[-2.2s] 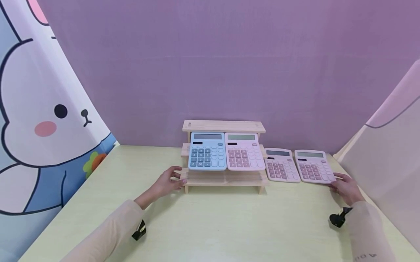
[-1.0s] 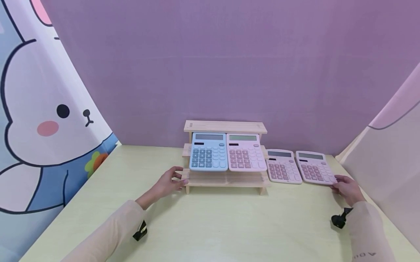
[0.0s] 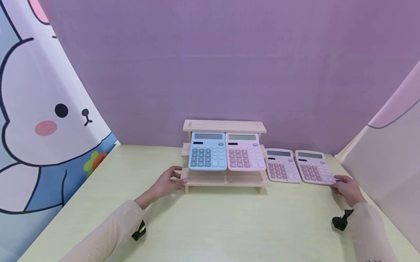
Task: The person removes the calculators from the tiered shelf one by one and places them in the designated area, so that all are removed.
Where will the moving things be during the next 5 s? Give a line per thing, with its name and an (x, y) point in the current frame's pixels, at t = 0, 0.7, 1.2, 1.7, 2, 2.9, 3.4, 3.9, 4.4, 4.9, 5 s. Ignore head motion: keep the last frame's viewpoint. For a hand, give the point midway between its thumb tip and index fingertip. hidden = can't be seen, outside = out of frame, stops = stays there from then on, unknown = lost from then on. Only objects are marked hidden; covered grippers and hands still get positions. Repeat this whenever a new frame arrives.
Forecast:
right hand: (334, 182) (334, 180) (331, 179) (324, 180) (318, 179) (295, 178) (283, 178) (275, 175) (268, 170) (265, 164) (265, 164)

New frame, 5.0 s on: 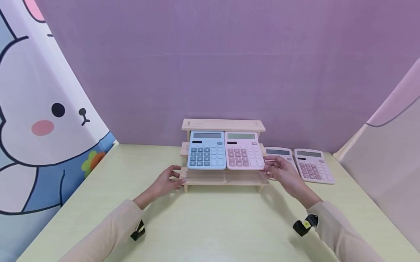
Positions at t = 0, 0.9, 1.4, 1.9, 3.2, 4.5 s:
pink calculator: (244, 151) (244, 151) (244, 150) (244, 151) (246, 152) (255, 153)

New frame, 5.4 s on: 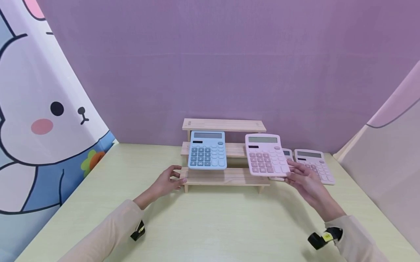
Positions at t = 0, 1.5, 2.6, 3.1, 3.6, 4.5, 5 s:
pink calculator: (266, 155) (284, 160) (295, 163) (298, 168) (297, 176) (292, 186) (291, 188)
right hand: (285, 168) (304, 175) (316, 180) (321, 185) (320, 192) (314, 201) (312, 202)

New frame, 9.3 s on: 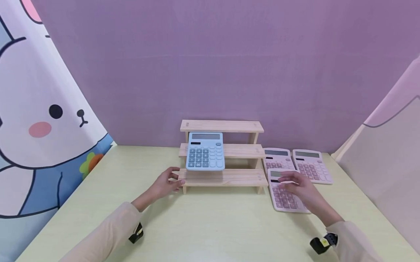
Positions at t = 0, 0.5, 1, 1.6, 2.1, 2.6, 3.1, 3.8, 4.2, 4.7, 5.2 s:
right hand: (281, 181) (265, 177) (250, 174) (233, 171) (224, 166) (221, 164) (221, 163) (220, 164) (221, 165) (223, 164) (227, 166)

